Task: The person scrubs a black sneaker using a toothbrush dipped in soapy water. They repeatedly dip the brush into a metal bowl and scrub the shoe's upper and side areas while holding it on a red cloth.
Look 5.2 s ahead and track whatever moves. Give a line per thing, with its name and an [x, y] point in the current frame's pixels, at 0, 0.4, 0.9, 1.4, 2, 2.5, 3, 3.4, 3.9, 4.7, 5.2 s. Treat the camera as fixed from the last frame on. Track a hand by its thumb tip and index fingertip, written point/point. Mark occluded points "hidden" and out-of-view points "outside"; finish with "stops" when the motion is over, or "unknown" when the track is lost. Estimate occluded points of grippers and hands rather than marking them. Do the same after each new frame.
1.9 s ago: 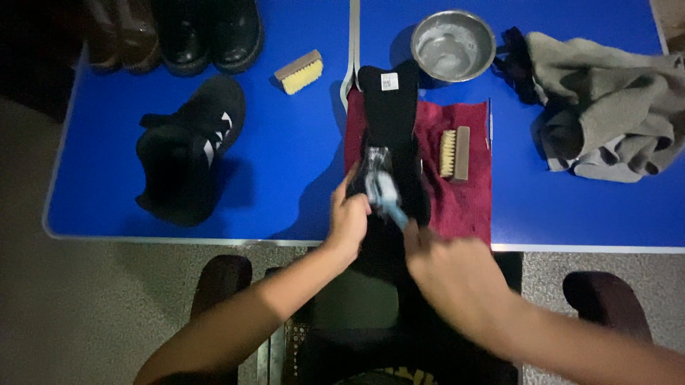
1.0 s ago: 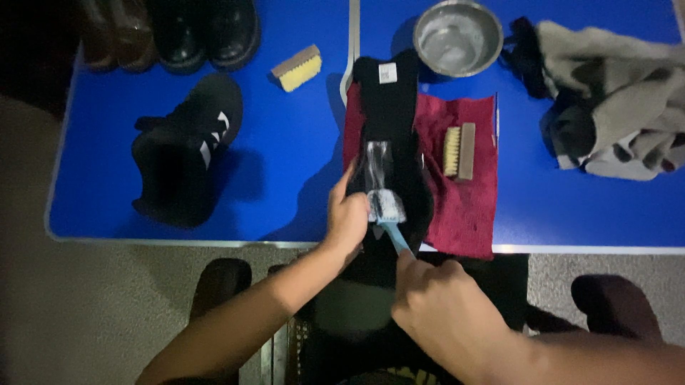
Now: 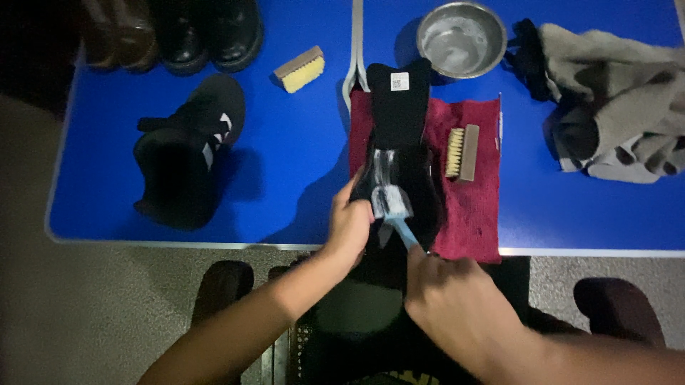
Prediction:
black sneaker with white tongue label: [398, 169] [387, 173] [377, 169] [380, 171] [373, 165] [376, 165] [380, 168] stops
light blue scrub brush: [407, 234] [393, 203] [389, 231] [388, 210] [387, 177] [386, 176] [385, 177] [389, 199] [386, 180] [396, 226] [394, 237]
left hand: [369, 214]/[371, 165] [364, 215]/[358, 165] [360, 215]/[357, 169] [353, 209]/[359, 168] [351, 206]/[353, 164] [354, 205]/[357, 162] [357, 209]/[362, 167] [356, 206]/[360, 161] [356, 207]/[357, 161] [352, 206]/[358, 166] [355, 204]/[360, 166]
right hand: [427, 275]/[417, 258] [418, 244]/[408, 235] [407, 273]/[406, 268] [406, 252]/[407, 252] [404, 217]/[408, 218] [404, 219]/[400, 210] [396, 223]/[394, 207] [402, 241]/[402, 240] [392, 225]/[392, 230] [390, 276]/[387, 297] [387, 290]/[383, 308]

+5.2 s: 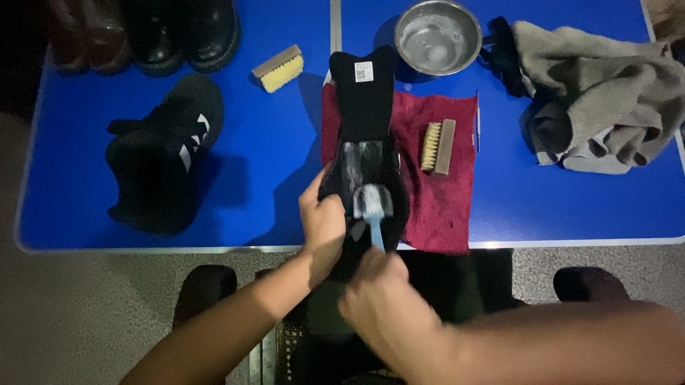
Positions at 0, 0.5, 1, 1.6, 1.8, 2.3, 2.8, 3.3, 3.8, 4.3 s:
black sneaker with white tongue label: [364, 160] [364, 160] [367, 161] [371, 154] [367, 155] [371, 155] [373, 149] stops
light blue scrub brush: [377, 232] [394, 208] [399, 207] [384, 210] [380, 189] [389, 196] [386, 167] [396, 195] [399, 209] [390, 170]
left hand: [337, 201]/[342, 163] [308, 175]/[325, 155] [353, 194]/[328, 191] [346, 194]/[333, 207] [349, 194]/[333, 207] [373, 142]/[362, 108] [369, 122]/[369, 115] [369, 121]/[364, 120] [370, 124]/[363, 123] [372, 125]/[367, 122]
right hand: [371, 285]/[368, 303] [427, 242]/[408, 211] [426, 245]/[406, 213] [382, 251]/[381, 227] [376, 232]/[377, 201] [402, 229]/[394, 209] [398, 209]/[393, 188] [401, 237]/[397, 211] [412, 244]/[401, 218] [400, 213]/[394, 188]

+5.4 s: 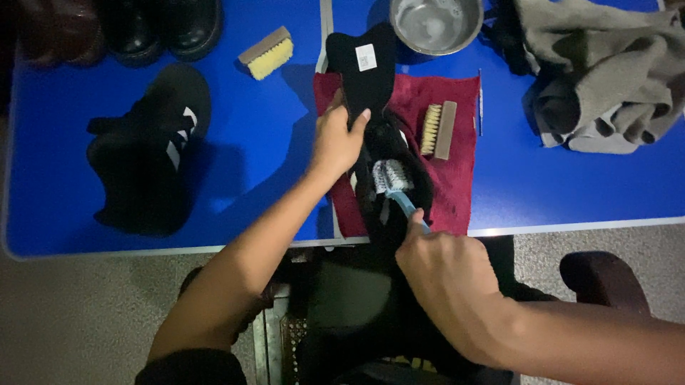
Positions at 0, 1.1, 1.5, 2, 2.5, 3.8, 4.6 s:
light blue scrub brush: [406, 204] [393, 161] [398, 163] [402, 161] [486, 129] [415, 185] [398, 222]
left hand: [368, 112]/[364, 109] [366, 110]/[355, 126] [368, 108]/[355, 124] [366, 115]/[360, 100] [380, 167]/[340, 125] [356, 198]/[366, 168] [353, 191]/[356, 187]
right hand: [427, 242]/[413, 212] [406, 201]/[404, 174] [415, 209]/[410, 182] [447, 198]/[423, 173] [535, 162]/[525, 137] [449, 217]/[450, 216] [428, 266]/[416, 233]

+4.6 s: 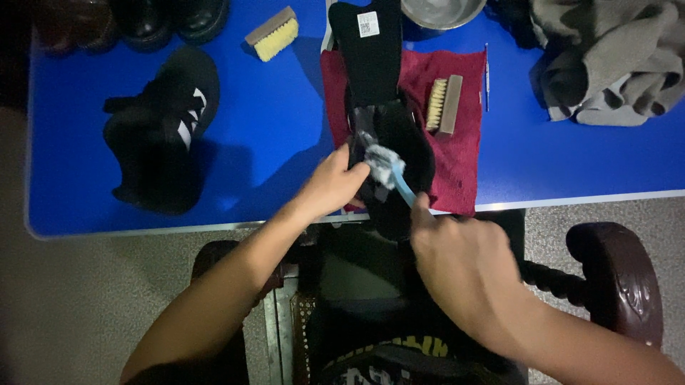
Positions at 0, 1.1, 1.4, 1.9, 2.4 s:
light blue scrub brush: [405, 189] [413, 193] [398, 165] [408, 182] [515, 87]
left hand: [359, 164]/[363, 161] [362, 167]/[366, 158] [363, 165]/[363, 165] [359, 166]/[361, 162] [380, 169]/[368, 177]
right hand: [435, 230]/[422, 200] [438, 227]/[430, 193] [425, 209]/[415, 181] [436, 222]/[427, 189] [552, 110]/[546, 108]

